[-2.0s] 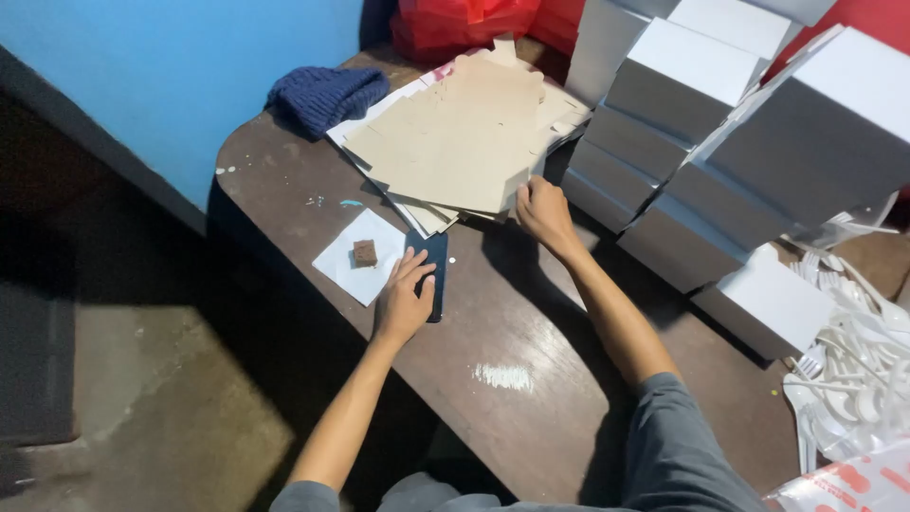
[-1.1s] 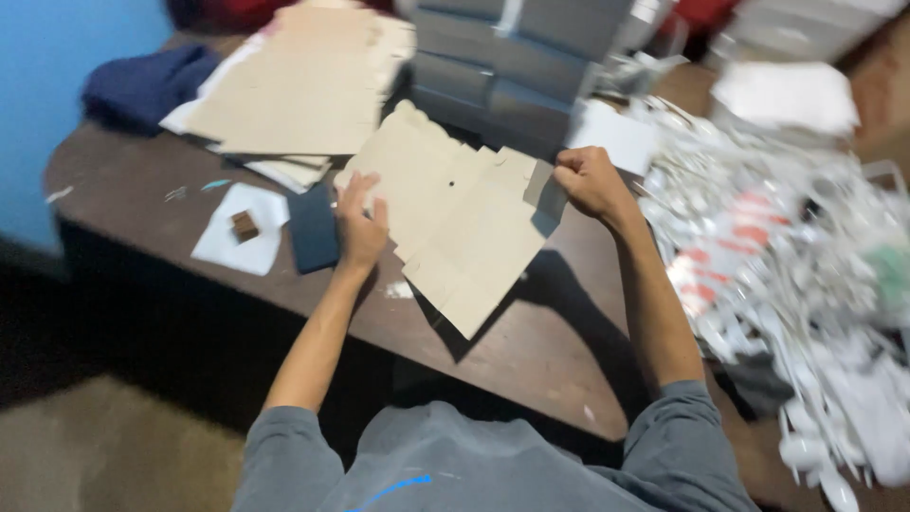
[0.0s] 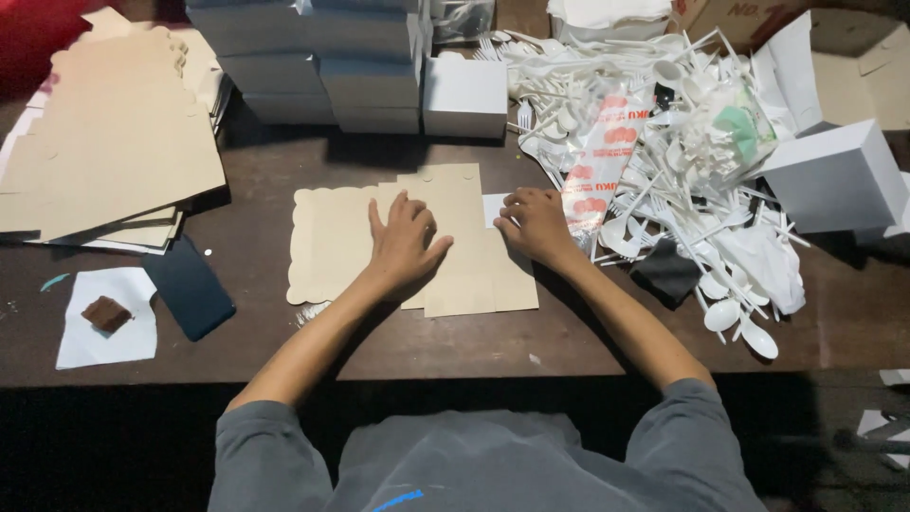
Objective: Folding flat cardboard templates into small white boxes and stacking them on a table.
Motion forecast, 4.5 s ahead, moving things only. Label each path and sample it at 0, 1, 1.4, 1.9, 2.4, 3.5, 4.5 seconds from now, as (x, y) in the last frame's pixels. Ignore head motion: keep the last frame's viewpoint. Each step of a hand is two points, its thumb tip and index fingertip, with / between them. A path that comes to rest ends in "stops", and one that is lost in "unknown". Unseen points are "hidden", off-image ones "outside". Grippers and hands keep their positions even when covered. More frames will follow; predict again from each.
tan and white cardboard box template: (417, 242) (413, 276) (417, 269) (435, 277) stops
left hand: (452, 238)/(433, 235) (451, 221)/(425, 187) (424, 213)/(376, 179) (421, 178)/(432, 164) (441, 214)/(436, 187) (439, 204)/(424, 179) (423, 207)/(411, 181)
right hand: (498, 220)/(501, 214) (477, 203)/(468, 162) (481, 195)/(464, 180) (467, 215)/(457, 204) (445, 212)/(450, 191) (480, 205)/(493, 191) (461, 209)/(474, 169)

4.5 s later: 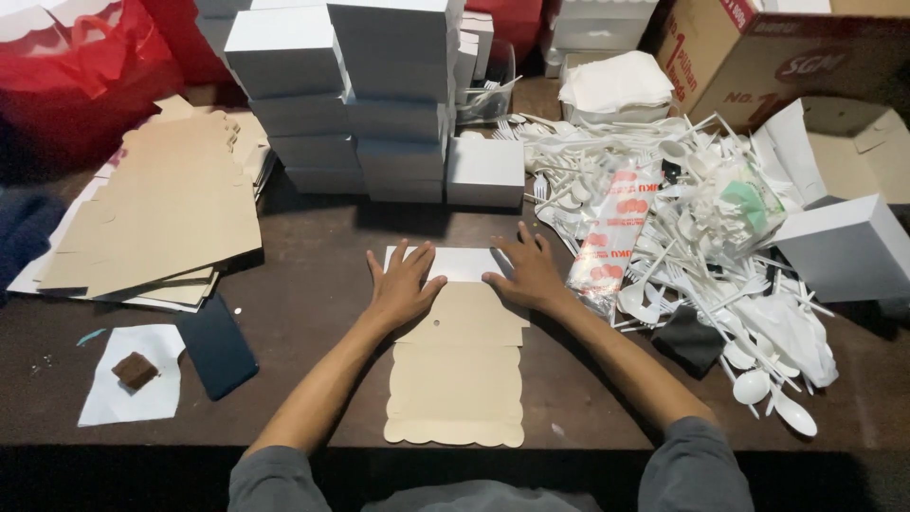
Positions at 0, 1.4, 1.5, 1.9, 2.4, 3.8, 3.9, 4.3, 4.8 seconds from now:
tan and white cardboard box template: (455, 338) (473, 290) (469, 287) (468, 301) (469, 301) (464, 309) (466, 314) (468, 307) (443, 285)
left hand: (444, 275)/(433, 250) (409, 280)/(413, 269) (429, 309)/(420, 287) (472, 277)/(467, 256) (468, 282)/(461, 254) (438, 288)/(415, 257) (454, 308)/(427, 260) (458, 304)/(443, 262) (463, 308)/(417, 247)
right hand: (480, 277)/(492, 239) (505, 271)/(502, 271) (492, 290)/(497, 287) (482, 286)/(485, 284) (469, 275)/(475, 251) (481, 286)/(495, 246) (479, 300)/(492, 249) (482, 294)/(495, 244) (486, 277)/(505, 249)

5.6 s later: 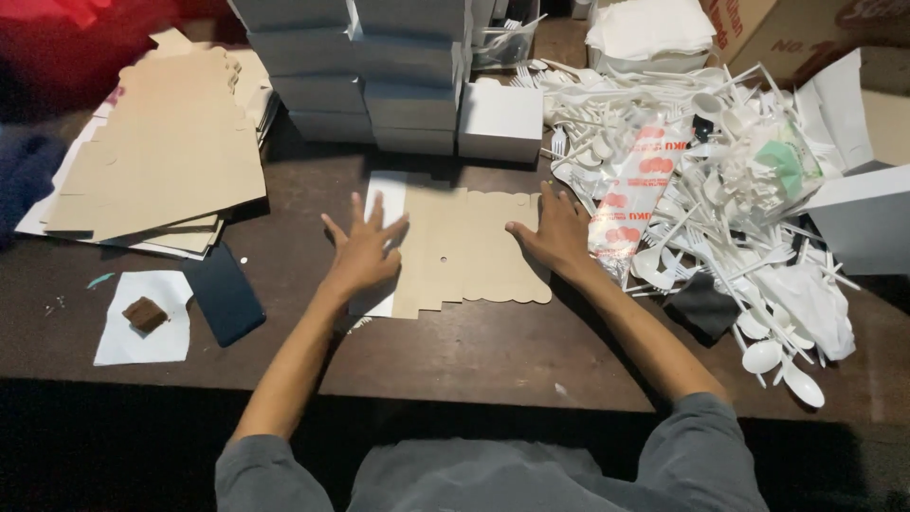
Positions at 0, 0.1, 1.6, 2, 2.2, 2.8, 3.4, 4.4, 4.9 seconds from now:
tan and white cardboard box template: (448, 246) (454, 244) (439, 245) (471, 242) (467, 243) (452, 251) (454, 265) (453, 268) (462, 247)
left hand: (393, 255)/(410, 219) (414, 249)/(425, 223) (429, 230)/(415, 203) (481, 259)/(490, 231) (489, 257)/(490, 238) (396, 201)/(399, 170) (490, 217)/(486, 197) (494, 226)/(480, 196) (446, 252)/(452, 199)
right hand: (507, 222)/(548, 183) (513, 224)/(545, 169) (449, 194)/(428, 128) (513, 176)/(502, 149) (504, 187)/(491, 167) (473, 245)/(478, 219) (490, 238)/(487, 207) (501, 289)/(513, 258) (508, 260)/(506, 236)

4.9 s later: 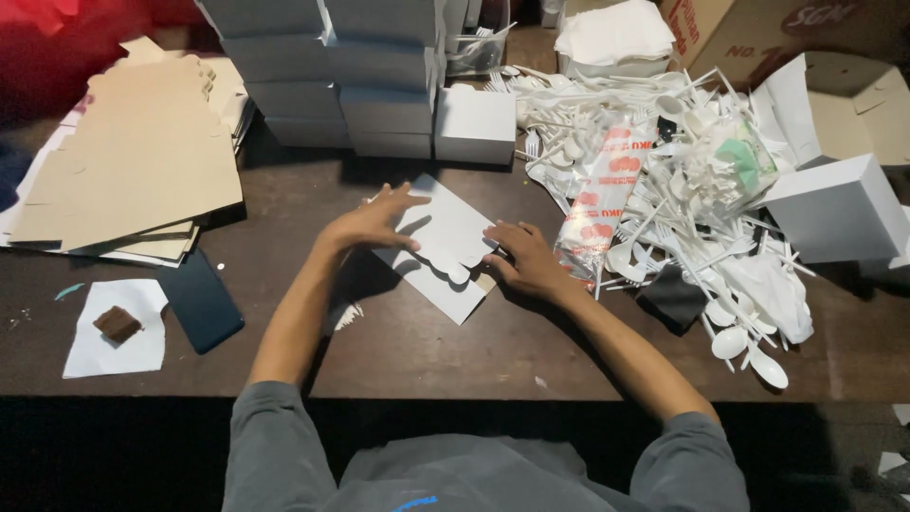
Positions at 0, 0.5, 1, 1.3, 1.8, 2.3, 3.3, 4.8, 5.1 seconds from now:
tan and white cardboard box template: (438, 247) (448, 253) (456, 253) (452, 259) (460, 262) (473, 251) (458, 237) (464, 278) (463, 280)
left hand: (422, 251)/(427, 201) (443, 192)/(453, 184) (459, 199)/(466, 188) (455, 193)/(450, 192) (450, 196)/(444, 196) (457, 188)/(458, 183) (415, 154)/(422, 143) (459, 223)/(452, 190) (459, 231)/(468, 198)
right hand: (484, 259)/(482, 236) (517, 216)/(506, 197) (486, 207)/(490, 195) (488, 201)/(487, 198) (482, 200)/(479, 193) (481, 189)/(483, 190) (504, 167)/(510, 138) (470, 247)/(470, 191) (463, 253)/(463, 203)

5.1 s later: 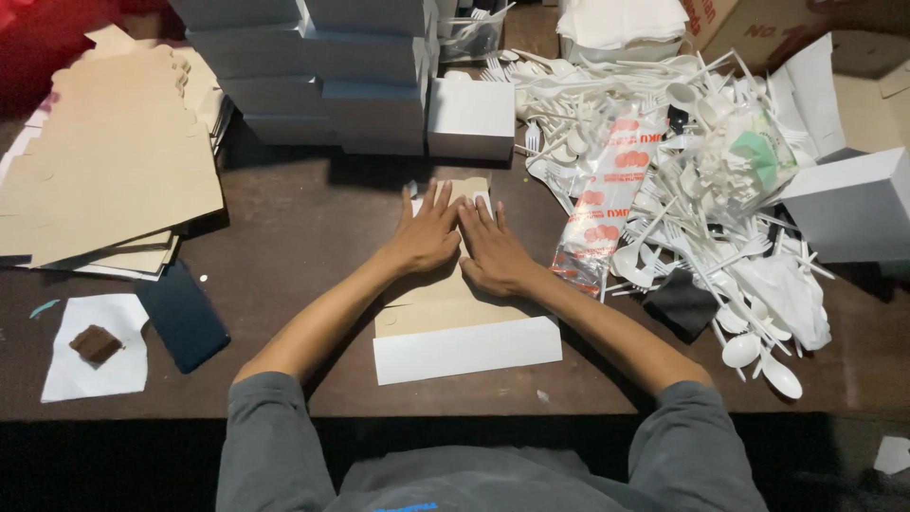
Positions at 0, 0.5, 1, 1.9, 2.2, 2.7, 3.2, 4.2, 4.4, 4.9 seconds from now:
tan and white cardboard box template: (461, 289) (459, 289) (460, 291) (460, 295) (461, 295) (458, 297) (458, 299) (473, 304) stops
left hand: (455, 237)/(464, 200) (481, 240)/(478, 205) (489, 246)/(476, 205) (440, 224)/(459, 212) (410, 215)/(415, 181) (423, 224)/(428, 203) (424, 259)/(426, 242) (427, 235)/(422, 209) (428, 236)/(421, 220) (427, 238)/(422, 223)
right hand: (460, 261)/(459, 207) (481, 242)/(481, 189) (488, 234)/(485, 215) (479, 235)/(457, 209) (463, 241)/(437, 207) (437, 229)/(428, 210) (432, 228)/(430, 210) (435, 238)/(429, 217) (434, 240)/(429, 218) (530, 169)/(523, 159)

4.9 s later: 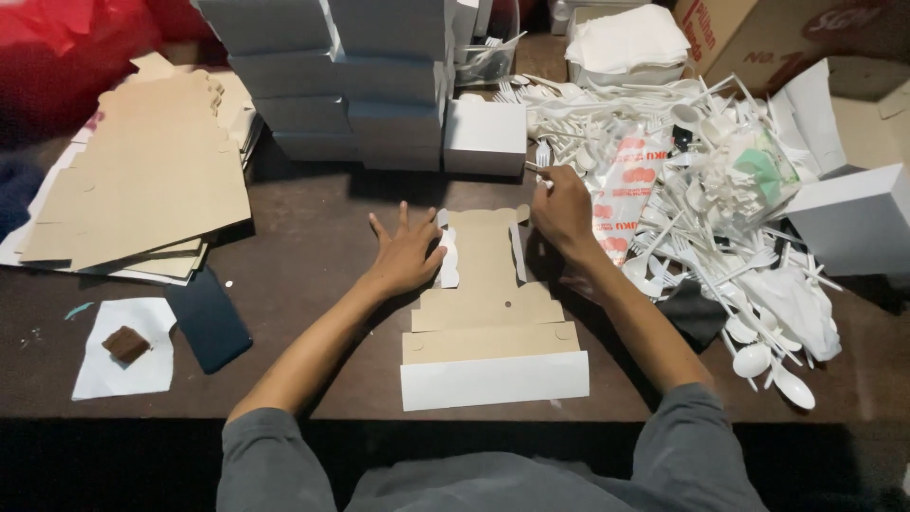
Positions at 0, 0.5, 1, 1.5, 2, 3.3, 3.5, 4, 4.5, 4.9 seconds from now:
tan and white cardboard box template: (489, 313) (487, 312) (489, 311) (488, 314) (488, 313) (444, 308) stops
left hand: (445, 249)/(439, 236) (494, 234)/(493, 207) (512, 239)/(504, 211) (510, 238)/(502, 211) (504, 238)/(495, 211) (446, 252)/(454, 244) (446, 250)/(456, 218) (456, 264)/(446, 257) (451, 262)/(445, 254) (450, 270)/(459, 264)
right hand: (543, 185)/(536, 176) (517, 242)/(506, 221) (519, 228)/(515, 206) (520, 242)/(513, 225) (511, 260)/(518, 237) (488, 280)/(499, 240) (494, 265)/(481, 235) (470, 264)/(463, 257) (482, 272)/(481, 268) (485, 277)/(484, 273)

